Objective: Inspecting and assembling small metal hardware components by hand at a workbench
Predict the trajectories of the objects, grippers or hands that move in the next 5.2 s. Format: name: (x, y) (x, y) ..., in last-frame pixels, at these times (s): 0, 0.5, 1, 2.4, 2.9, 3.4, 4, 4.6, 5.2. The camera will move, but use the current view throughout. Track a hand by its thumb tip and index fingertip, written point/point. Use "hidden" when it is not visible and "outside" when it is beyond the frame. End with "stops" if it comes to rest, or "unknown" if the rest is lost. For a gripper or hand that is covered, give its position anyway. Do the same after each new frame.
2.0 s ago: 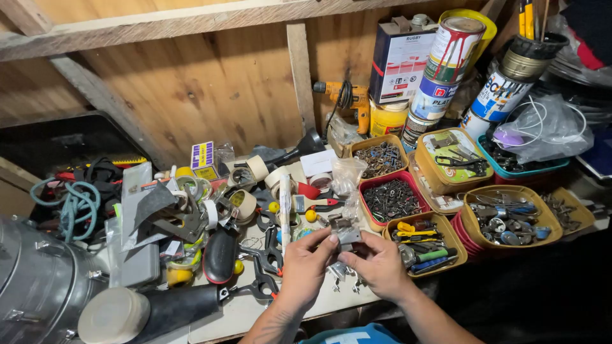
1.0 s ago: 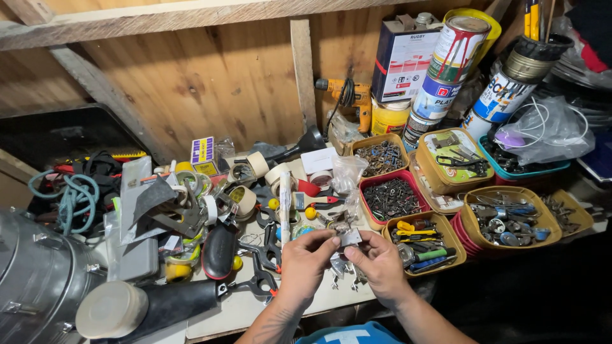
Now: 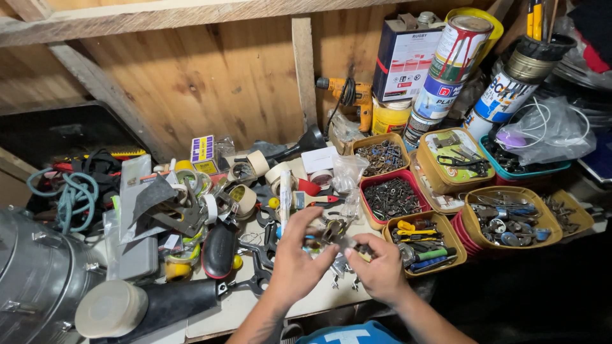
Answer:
bent metal bracket: (360, 250) (356, 258) (347, 237) (359, 240) (356, 240) (352, 246) stops
small flat metal plate: (319, 245) (346, 256) (346, 247) (357, 250) stops
left hand: (335, 248)/(324, 212) (345, 261)/(347, 250) (344, 253)/(342, 242) (351, 258)/(355, 251) (349, 255)/(353, 249) (345, 255)/(349, 249) (345, 255)/(348, 249) (346, 257)/(348, 252) (347, 257)/(350, 254)
right hand: (347, 251)/(346, 248) (355, 267)/(350, 247) (342, 252)/(342, 244) (361, 256)/(358, 251) (360, 254)/(358, 254) (361, 256)/(354, 254) (362, 255)/(354, 253) (360, 257)/(359, 260) (361, 256)/(357, 255)

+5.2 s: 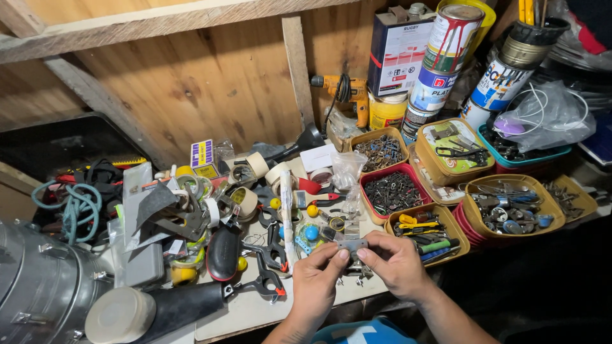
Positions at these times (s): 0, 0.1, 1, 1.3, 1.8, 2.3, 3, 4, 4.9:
bent metal bracket: (352, 243) (352, 243) (369, 294) (373, 304) (372, 304) (371, 294) (364, 261) (353, 259) (360, 262)
small flat metal plate: (352, 245) (352, 245) (360, 300) (358, 307) (357, 307) (357, 296) (356, 271) (353, 251) (358, 257)
left hand: (346, 253)/(349, 250) (347, 253)/(350, 252) (352, 301)/(356, 287) (354, 302)/(340, 300) (354, 302)/(338, 300) (354, 290)/(341, 275) (350, 270)/(350, 261) (342, 256)/(343, 261) (347, 264)/(345, 259)
right hand: (359, 252)/(355, 251) (359, 252)/(354, 251) (384, 297)/(378, 288) (372, 290)/(385, 299) (369, 291)/(384, 300) (376, 297)/(380, 287) (374, 268)/(370, 259) (356, 261)/(353, 251) (361, 264)/(359, 257)

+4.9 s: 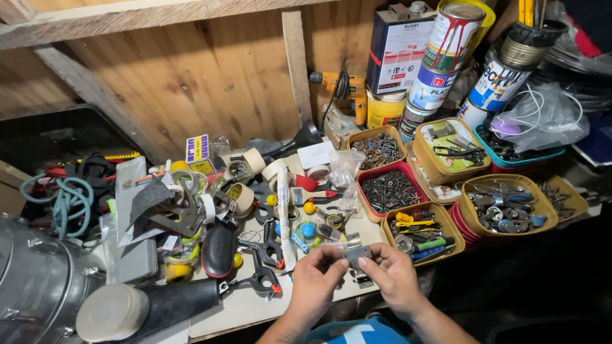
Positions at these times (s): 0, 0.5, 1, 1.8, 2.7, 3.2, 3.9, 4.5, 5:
bent metal bracket: (358, 260) (365, 270) (359, 255) (355, 254) (353, 238) (359, 241) (356, 248) stops
small flat metal plate: (357, 254) (357, 267) (342, 252) (347, 254) (338, 236) (351, 245) (333, 247) (345, 245) (354, 248)
left hand: (345, 261)/(344, 256) (358, 278)/(367, 264) (342, 258)/(345, 248) (341, 251)/(347, 251) (347, 251)/(343, 254) (362, 256)/(355, 246) (344, 246)/(344, 231) (335, 243)/(327, 237) (340, 246)/(335, 237)
right hand: (359, 261)/(357, 255) (367, 267)/(357, 264) (359, 272)/(354, 233) (357, 248)/(357, 225) (352, 242)/(351, 240) (365, 239)/(354, 242) (361, 246)/(350, 246) (368, 244)/(344, 239) (354, 258)/(343, 245)

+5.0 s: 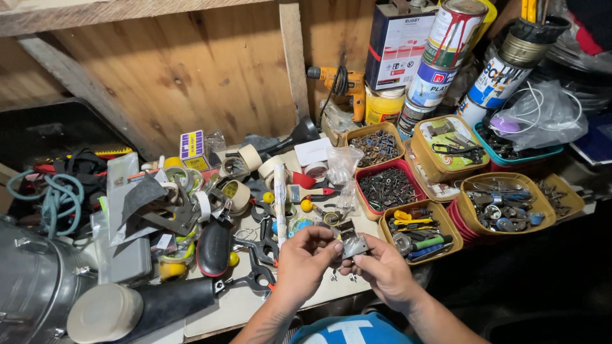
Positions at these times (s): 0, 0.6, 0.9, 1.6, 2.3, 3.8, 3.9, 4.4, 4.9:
bent metal bracket: (352, 245) (362, 235) (362, 234) (359, 236) (355, 242) (362, 243) (361, 244) (358, 249) (354, 256)
small flat metal plate: (353, 247) (336, 240) (339, 243) (357, 241) (356, 245) (336, 237) (337, 235) (336, 244) (332, 249)
left hand: (339, 246)/(333, 237) (330, 245)/(331, 241) (332, 248)/(335, 242) (344, 249)/(347, 247) (345, 249)/(346, 252) (327, 242)/(328, 233) (326, 242)/(326, 233) (364, 291)/(351, 253) (346, 257)/(339, 228)
right hand: (352, 258)/(342, 245) (364, 246)/(354, 235) (364, 244)/(354, 233) (361, 247)/(353, 235) (354, 250)/(348, 249) (362, 255)/(352, 241) (360, 256)/(351, 241) (354, 260)/(349, 249) (352, 263)/(344, 249)

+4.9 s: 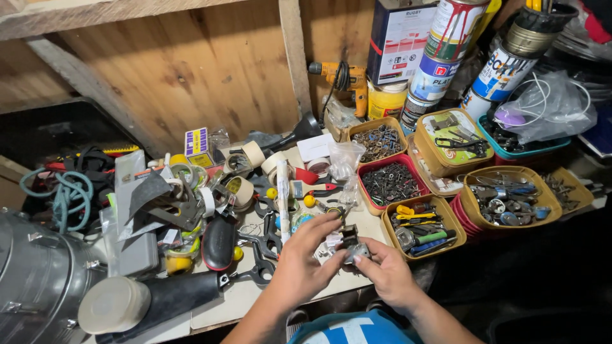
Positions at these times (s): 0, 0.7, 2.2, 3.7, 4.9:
small flat metal plate: (332, 243) (342, 244) (341, 243) (335, 247) (335, 255)
left hand: (347, 251)/(339, 222) (349, 244)/(345, 232) (343, 244)/(341, 236) (342, 245)/(335, 242) (342, 264)/(336, 250)
right hand: (353, 257)/(346, 244) (350, 261)/(343, 253) (352, 259)/(342, 253) (350, 254)/(347, 256) (356, 268)/(350, 257)

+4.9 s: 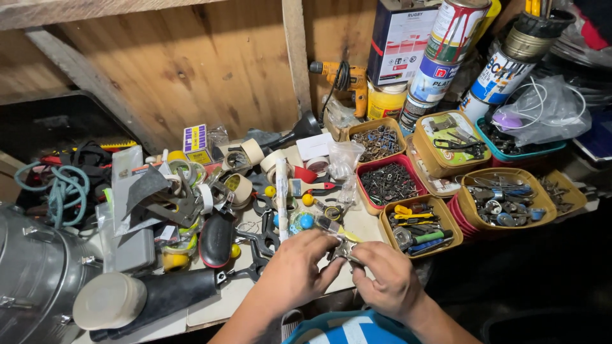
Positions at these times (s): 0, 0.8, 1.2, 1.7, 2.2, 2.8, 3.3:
bent metal bracket: (348, 251) (348, 260) (359, 264) (398, 258) (407, 253) (410, 229) (391, 223)
small flat metal plate: (338, 250) (338, 254) (342, 255) (386, 246) (395, 243) (399, 236) (387, 236)
left hand: (344, 259)/(338, 246) (337, 259)/(335, 245) (347, 260)/(344, 247) (389, 253)/(387, 241) (399, 251)/(396, 239) (395, 239)/(396, 246) (387, 238)/(391, 237)
right hand: (358, 264)/(352, 253) (351, 267)/(346, 254) (358, 264)/(358, 258) (398, 259)/(403, 256) (410, 256)/(410, 249) (416, 247)/(420, 237) (396, 249)/(398, 240)

